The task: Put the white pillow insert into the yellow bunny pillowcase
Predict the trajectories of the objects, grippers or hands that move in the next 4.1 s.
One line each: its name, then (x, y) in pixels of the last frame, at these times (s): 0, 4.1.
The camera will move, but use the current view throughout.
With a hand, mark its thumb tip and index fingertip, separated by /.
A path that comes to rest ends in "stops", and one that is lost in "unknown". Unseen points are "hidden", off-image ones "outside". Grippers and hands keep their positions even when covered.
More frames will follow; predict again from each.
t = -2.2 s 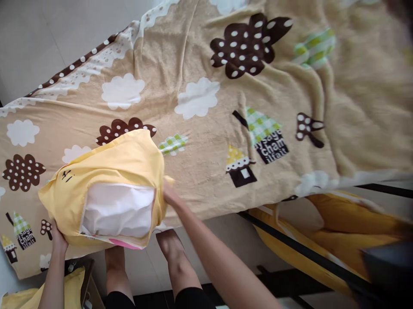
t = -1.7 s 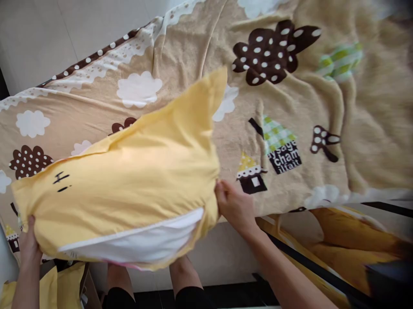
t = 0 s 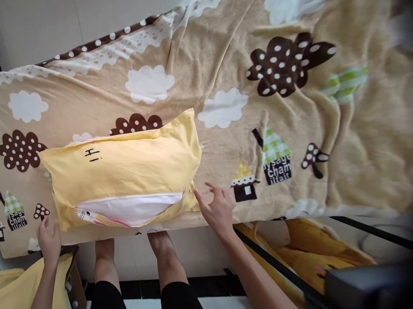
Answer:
yellow bunny pillowcase: (123, 174) (131, 167)
white pillow insert: (129, 209) (132, 198)
left hand: (59, 220)/(53, 216) (192, 199)/(197, 195)
right hand: (192, 191)/(197, 185) (229, 223)/(225, 230)

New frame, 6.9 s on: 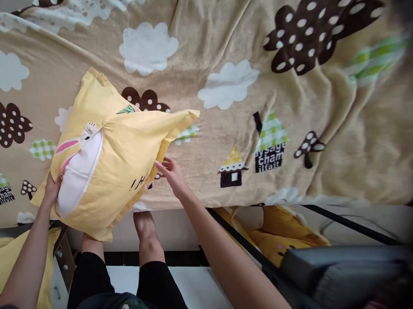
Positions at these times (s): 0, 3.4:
right hand: (152, 165)/(153, 163) (139, 138)/(134, 121)

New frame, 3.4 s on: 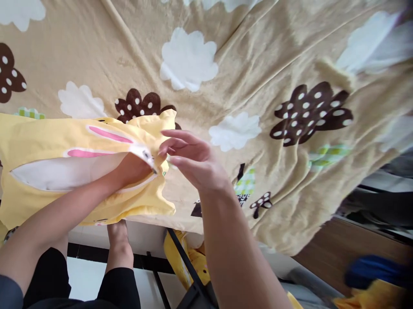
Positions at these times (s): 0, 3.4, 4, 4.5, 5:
yellow bunny pillowcase: hidden (97, 168) (98, 156) stops
right hand: (165, 154)/(164, 131) (178, 162)/(174, 164) (104, 147)/(107, 132) (106, 136)/(109, 121) (154, 162)/(164, 148)

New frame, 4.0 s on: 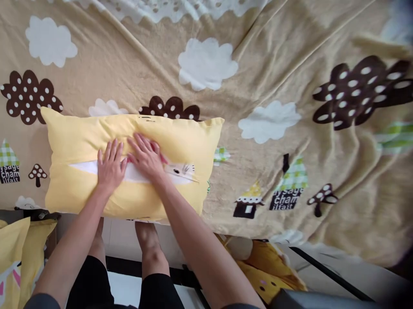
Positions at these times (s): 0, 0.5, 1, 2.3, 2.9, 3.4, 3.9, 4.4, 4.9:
yellow bunny pillowcase: (129, 163) (129, 163) (129, 163) (247, 128) (133, 149) (129, 147) (140, 144) stops
left hand: (122, 156)/(118, 140) (100, 131)/(99, 119) (43, 160)/(28, 144) unknown
right hand: (136, 152)/(136, 138) (138, 142)/(138, 128) (188, 162)/(197, 147) outside (147, 174)/(146, 155) unknown

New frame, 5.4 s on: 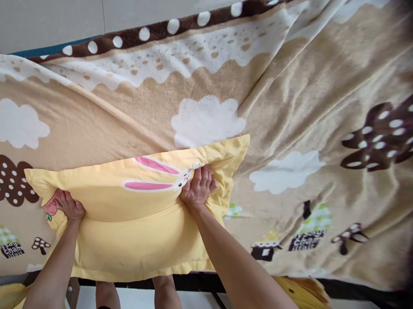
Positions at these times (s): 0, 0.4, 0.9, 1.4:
yellow bunny pillowcase: (139, 215) (139, 215) (139, 215) (129, 208)
left hand: (77, 200)/(65, 189) (74, 200)/(61, 187) (67, 224)/(57, 206) (66, 257)/(55, 247)
right hand: (184, 183)/(196, 165) (187, 178)/(200, 161) (208, 215)/(210, 195) (201, 258)/(213, 249)

